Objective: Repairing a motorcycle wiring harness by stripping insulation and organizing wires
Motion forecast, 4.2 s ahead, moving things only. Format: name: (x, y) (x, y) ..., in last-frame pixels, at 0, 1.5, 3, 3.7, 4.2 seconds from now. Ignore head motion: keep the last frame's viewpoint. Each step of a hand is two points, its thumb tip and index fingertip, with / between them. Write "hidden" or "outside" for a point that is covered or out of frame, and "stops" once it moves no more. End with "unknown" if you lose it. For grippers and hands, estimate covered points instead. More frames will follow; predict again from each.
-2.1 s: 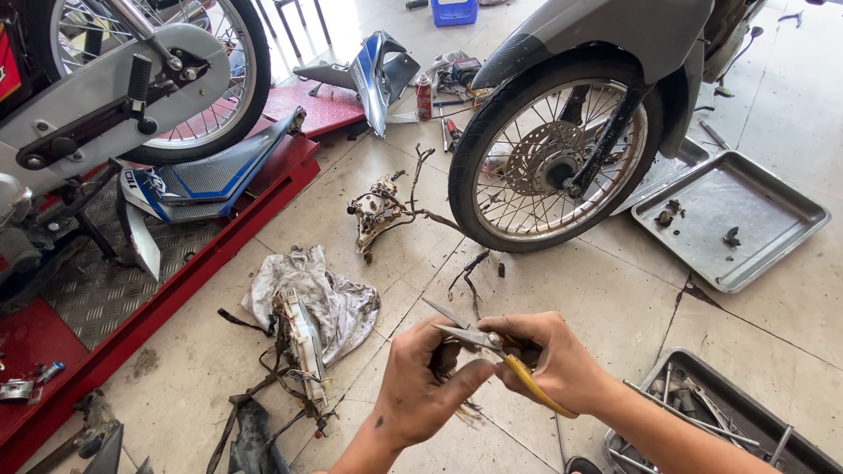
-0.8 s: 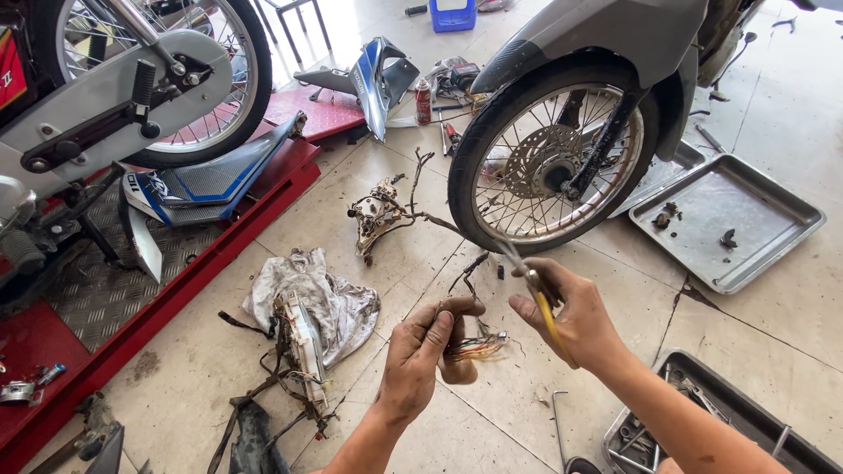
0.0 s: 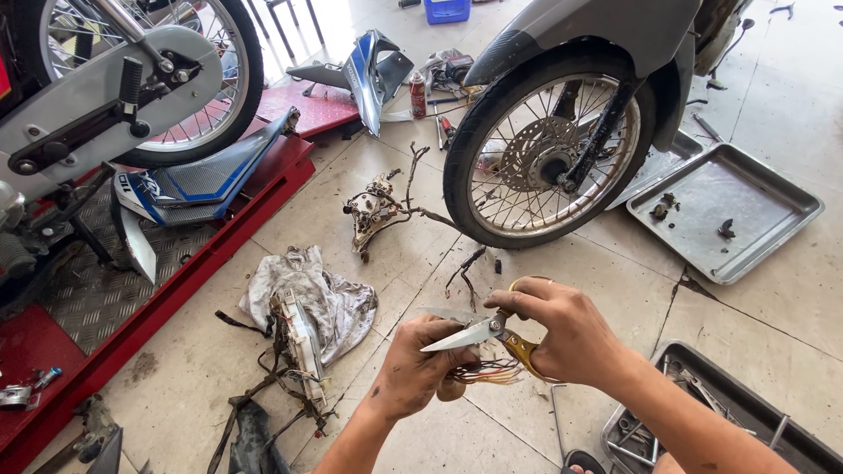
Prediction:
tan connector with short colored wires: (468, 374) (465, 359) (453, 382) (453, 393) (466, 384)
left hand: (474, 355)/(474, 354) (465, 331)/(464, 318) (464, 336)/(468, 328) (465, 331)/(471, 331) (477, 339)/(468, 344)
right hand: (520, 334)/(489, 302) (516, 331)/(486, 284) (514, 328)/(486, 287) (498, 346)/(473, 307) (482, 365)/(464, 322)

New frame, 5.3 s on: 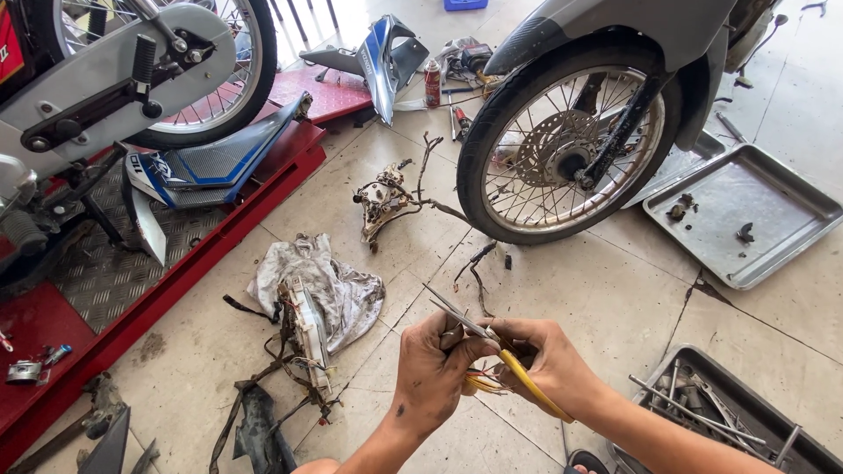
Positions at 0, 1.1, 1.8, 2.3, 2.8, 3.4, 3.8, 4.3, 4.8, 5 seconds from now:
yellow-handled scissors: (498, 341) (527, 312) (516, 326) (513, 323) (527, 313) (514, 327) (510, 330) (511, 321) stops
tan connector with short colored wires: (476, 382) (469, 384) (467, 386) (466, 386) (465, 385) (477, 344) stops
left hand: (497, 343)/(487, 340) (460, 314)/(482, 319) (471, 321)/(494, 327) (467, 322)/(492, 327) (457, 325)/(482, 302) (471, 327)/(487, 326) (473, 334)/(490, 327) (475, 326)/(471, 309) stops
right hand: (498, 377)/(469, 337) (504, 344)/(499, 298) (498, 360)/(487, 324) (498, 358)/(489, 326) (502, 343)/(498, 301) (555, 348)/(508, 293) (548, 348)/(500, 296) (537, 335)/(503, 286) (538, 333)/(501, 280) (536, 331)/(500, 279)

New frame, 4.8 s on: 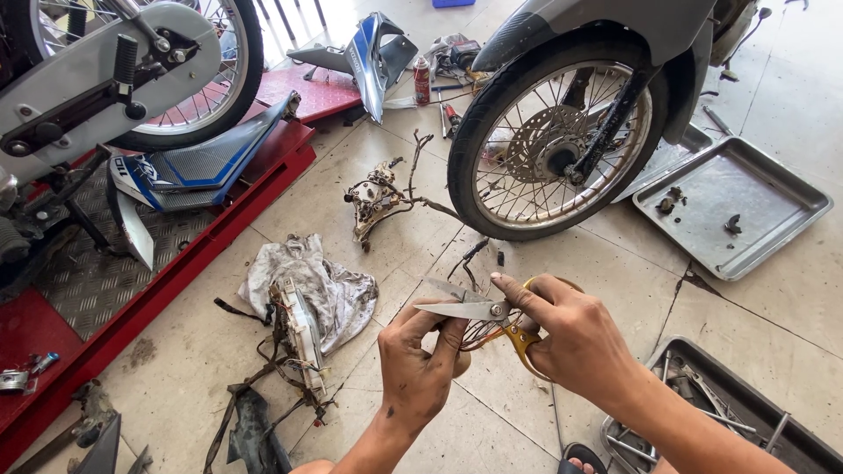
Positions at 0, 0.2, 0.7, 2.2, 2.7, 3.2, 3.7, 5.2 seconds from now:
yellow-handled scissors: (502, 313) (503, 314) (505, 318) (506, 319) (503, 321) (505, 324) (507, 329) (507, 331)
tan connector with short colored wires: (470, 341) (470, 339) (468, 358) (475, 342) (468, 341) (467, 348) (474, 340) (477, 359)
left hand: (467, 321)/(472, 309) (471, 320)/(467, 308) (470, 325)/(472, 313) (471, 337)/(468, 315) (474, 335)/(467, 319) (471, 327)/(471, 319) (463, 322)/(468, 327) (493, 346)/(477, 338)
right hand: (531, 328)/(492, 276) (528, 327)/(492, 275) (531, 328)/(493, 278) (532, 329)/(495, 276) (530, 325)/(493, 279) (523, 337)/(486, 283) (511, 352)/(496, 289) (497, 362)/(501, 321)

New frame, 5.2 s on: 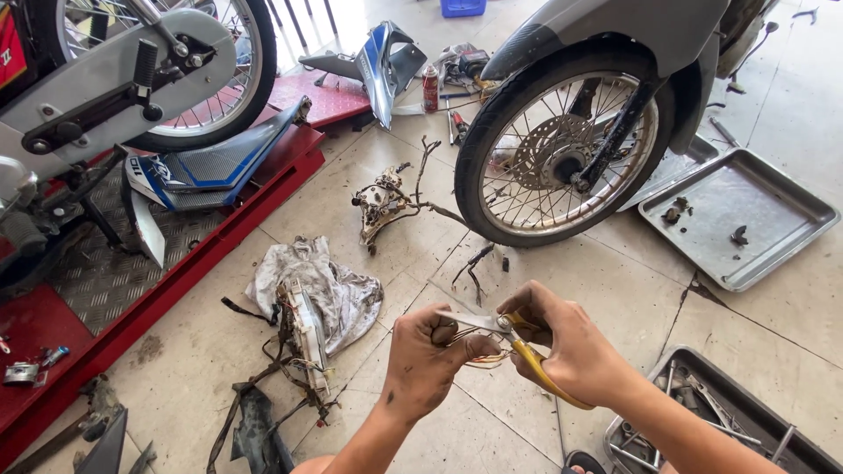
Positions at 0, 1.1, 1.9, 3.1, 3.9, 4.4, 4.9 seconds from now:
yellow-handled scissors: (511, 332) (507, 333) (496, 351) (494, 352) (533, 366) (480, 401) (480, 401)
tan connector with short colored wires: (481, 358) (473, 368) (472, 383) (472, 383) (445, 338) (409, 322) (407, 360)
left hand: (497, 346)/(481, 338) (492, 345)/(477, 337) (481, 345)/(437, 375) (485, 351)/(466, 357) (439, 322)/(416, 332) (370, 293)/(382, 318) (372, 305)/(383, 340)
right hand: (501, 362)/(505, 322) (498, 360)/(500, 328) (479, 372)/(497, 353) (480, 378)/(489, 351) (534, 373)/(540, 374) (461, 356)/(468, 343) (399, 347)/(440, 295)

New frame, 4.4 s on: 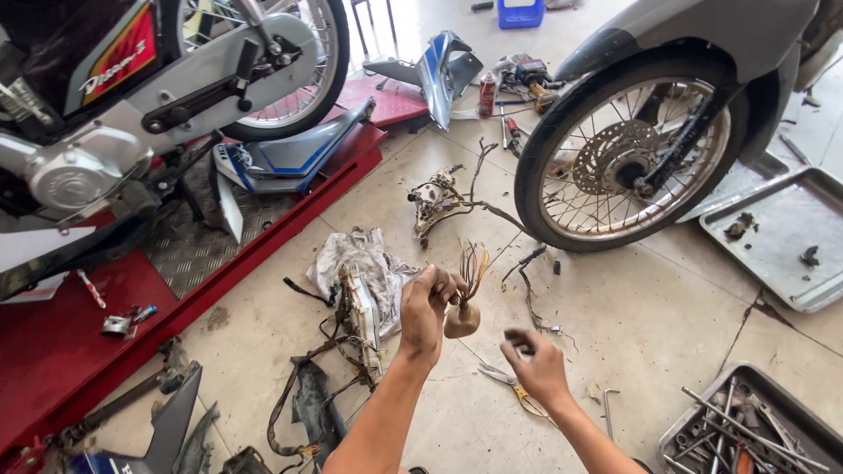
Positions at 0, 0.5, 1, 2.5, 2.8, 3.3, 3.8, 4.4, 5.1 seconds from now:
tan connector with short colored wires: (465, 298) (466, 327) (473, 349) (511, 359) (487, 356) (461, 370) (449, 368) (439, 361) (420, 325)
black wiring harness with attached instrument unit: (350, 330) (350, 330) (350, 330) (400, 313) (393, 323) (371, 321) (360, 329) (369, 310) (364, 312)
left hand: (431, 269)/(441, 292) (437, 277)/(444, 308) (451, 297)/(440, 285) (335, 420)/(298, 413) (320, 440)/(311, 447) (406, 353)/(395, 340) (386, 363)/(392, 363) (387, 350)/(390, 350) (387, 351)/(383, 344)
right hand: (500, 345)/(506, 334) (467, 309)/(500, 272) (477, 340)/(489, 293) (502, 346)/(504, 351) (476, 349)/(478, 355) (449, 360)/(450, 361) (438, 368)/(443, 365) (431, 359)/(444, 356) (409, 338)/(421, 331)

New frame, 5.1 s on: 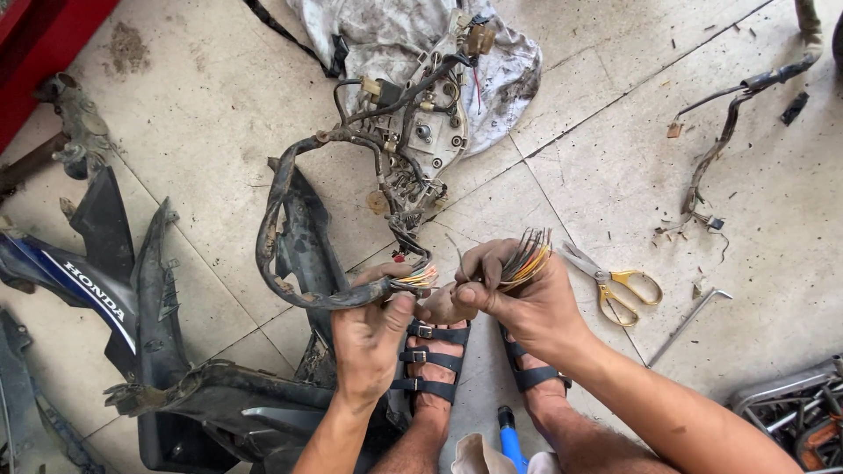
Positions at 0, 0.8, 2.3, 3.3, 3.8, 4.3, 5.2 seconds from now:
tan connector with short colored wires: (495, 276) (496, 306) (526, 288) (508, 323) (508, 324) (502, 322) (534, 290)
left hand: (414, 301)/(410, 271) (390, 322)/(399, 306) (402, 350)/(396, 297) (409, 346)/(404, 283) (417, 346)/(409, 288) (423, 336)/(419, 300) (409, 397)/(383, 404)
right hand: (465, 300)/(491, 289) (454, 333)/(483, 333) (474, 304)/(513, 306) (454, 342)/(489, 331) (455, 334)/(463, 323) (454, 338)/(458, 285) (474, 336)/(476, 320)

